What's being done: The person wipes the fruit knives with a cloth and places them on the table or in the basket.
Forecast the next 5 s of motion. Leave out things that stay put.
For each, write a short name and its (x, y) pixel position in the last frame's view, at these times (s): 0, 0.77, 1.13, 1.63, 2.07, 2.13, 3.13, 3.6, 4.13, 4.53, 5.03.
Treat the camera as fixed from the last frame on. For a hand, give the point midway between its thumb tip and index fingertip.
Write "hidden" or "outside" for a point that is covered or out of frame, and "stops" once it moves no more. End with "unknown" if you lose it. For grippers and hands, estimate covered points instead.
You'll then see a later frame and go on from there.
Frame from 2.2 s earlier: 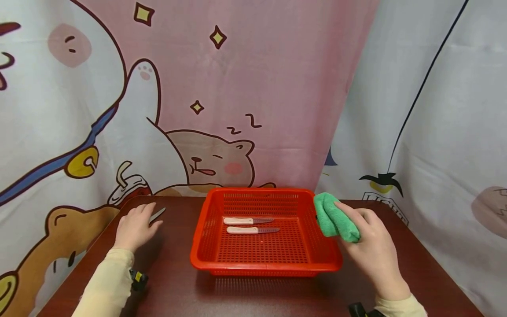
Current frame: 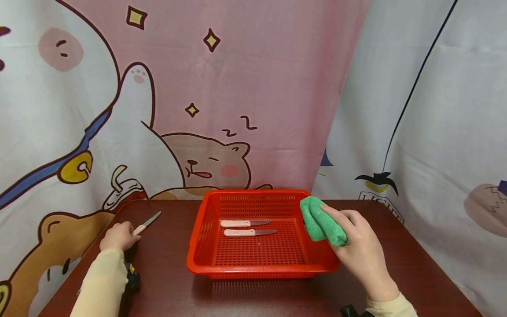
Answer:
fruit knife with pale handle: (143, 226) (144, 227) (144, 226) (142, 224) (150, 217) (151, 215) (174, 193) (193, 188) (221, 193) (235, 198) (252, 200)
folded green cloth: (322, 221) (322, 221) (322, 220) (323, 221) (324, 220) (323, 220) (316, 218) (305, 215) (289, 215) (272, 222) (260, 226)
right hand: (333, 222) (334, 223) (334, 222) (335, 222) (336, 222) (336, 222) (329, 219) (318, 216) (302, 216) (285, 222) (271, 224)

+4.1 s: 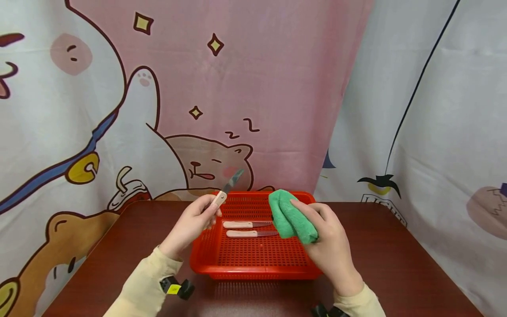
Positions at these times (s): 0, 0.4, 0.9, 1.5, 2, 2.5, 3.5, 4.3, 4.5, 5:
fruit knife with pale handle: (223, 194) (237, 199) (255, 201) (256, 205) (252, 210) (251, 212) (247, 207) (254, 206) (256, 206) (253, 211)
folded green cloth: (291, 217) (274, 223) (262, 227) (266, 222) (281, 210) (297, 203) (286, 212) (266, 226) (267, 225) (277, 215)
left hand: (227, 205) (241, 212) (253, 219) (255, 223) (256, 223) (254, 224) (251, 220) (255, 222) stops
right hand: (303, 217) (287, 223) (273, 226) (276, 220) (292, 211) (307, 205) (298, 214) (277, 226) (278, 224) (289, 215)

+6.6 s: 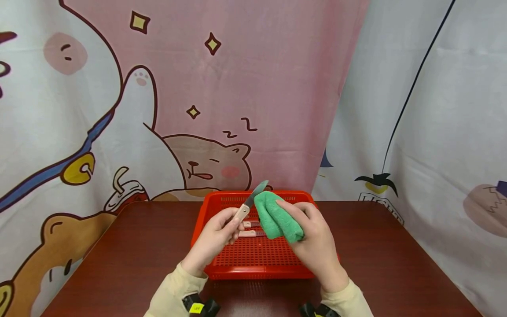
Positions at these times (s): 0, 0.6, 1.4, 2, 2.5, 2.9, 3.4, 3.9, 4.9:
folded green cloth: (276, 217) (262, 226) (272, 216) (288, 207) (297, 206) (299, 206) (295, 209) (282, 215) (270, 222)
left hand: (249, 219) (252, 221) (255, 224) (253, 226) (252, 224) (247, 223) (241, 217) (237, 212) (244, 210)
right hand: (290, 217) (274, 225) (285, 216) (300, 209) (307, 208) (309, 209) (306, 210) (294, 216) (282, 224)

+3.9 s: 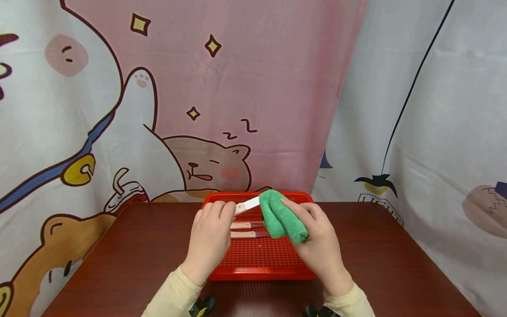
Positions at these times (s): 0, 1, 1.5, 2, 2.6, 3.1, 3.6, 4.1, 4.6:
fruit knife with pale handle: (244, 206) (252, 211) stops
folded green cloth: (281, 216) (270, 222) (285, 214) (295, 210) (295, 211) (273, 224) (269, 225) (277, 220) (290, 213)
left hand: (237, 213) (244, 211) (240, 210) (239, 210) (240, 210) (243, 212) (247, 213) (244, 213) (242, 211)
right hand: (293, 216) (282, 224) (298, 217) (307, 214) (307, 214) (286, 224) (282, 226) (289, 222) (302, 215)

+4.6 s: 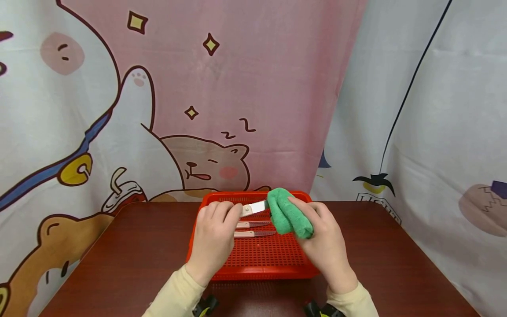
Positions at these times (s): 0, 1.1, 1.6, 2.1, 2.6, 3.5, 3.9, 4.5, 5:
fruit knife with pale handle: (251, 209) (252, 208) (257, 208) (258, 210) (255, 211) (254, 209) (258, 204) (263, 196) (264, 205)
folded green cloth: (288, 212) (293, 212) (273, 224) (276, 221) (287, 217) (309, 214) (328, 217) (351, 224) (363, 231)
left hand: (241, 210) (243, 211) (247, 212) (248, 213) (248, 214) (248, 211) (250, 208) (259, 199) (261, 208)
right hand: (301, 215) (305, 214) (286, 223) (289, 223) (300, 219) (323, 216) (340, 221) (364, 229) (374, 234)

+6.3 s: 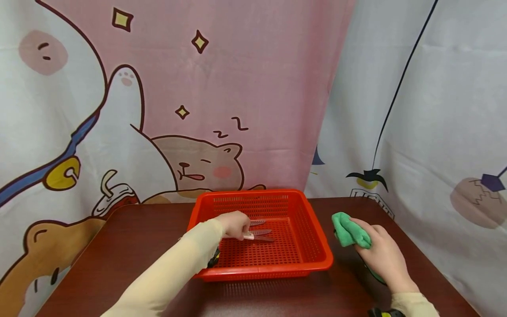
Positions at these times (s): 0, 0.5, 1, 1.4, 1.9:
folded green cloth: (349, 230) (345, 229) (339, 230) (334, 238) (335, 239)
left hand: (249, 239) (253, 231) (251, 220) (244, 215) (228, 214)
right hand: (360, 233) (355, 232) (350, 232) (345, 238) (343, 241)

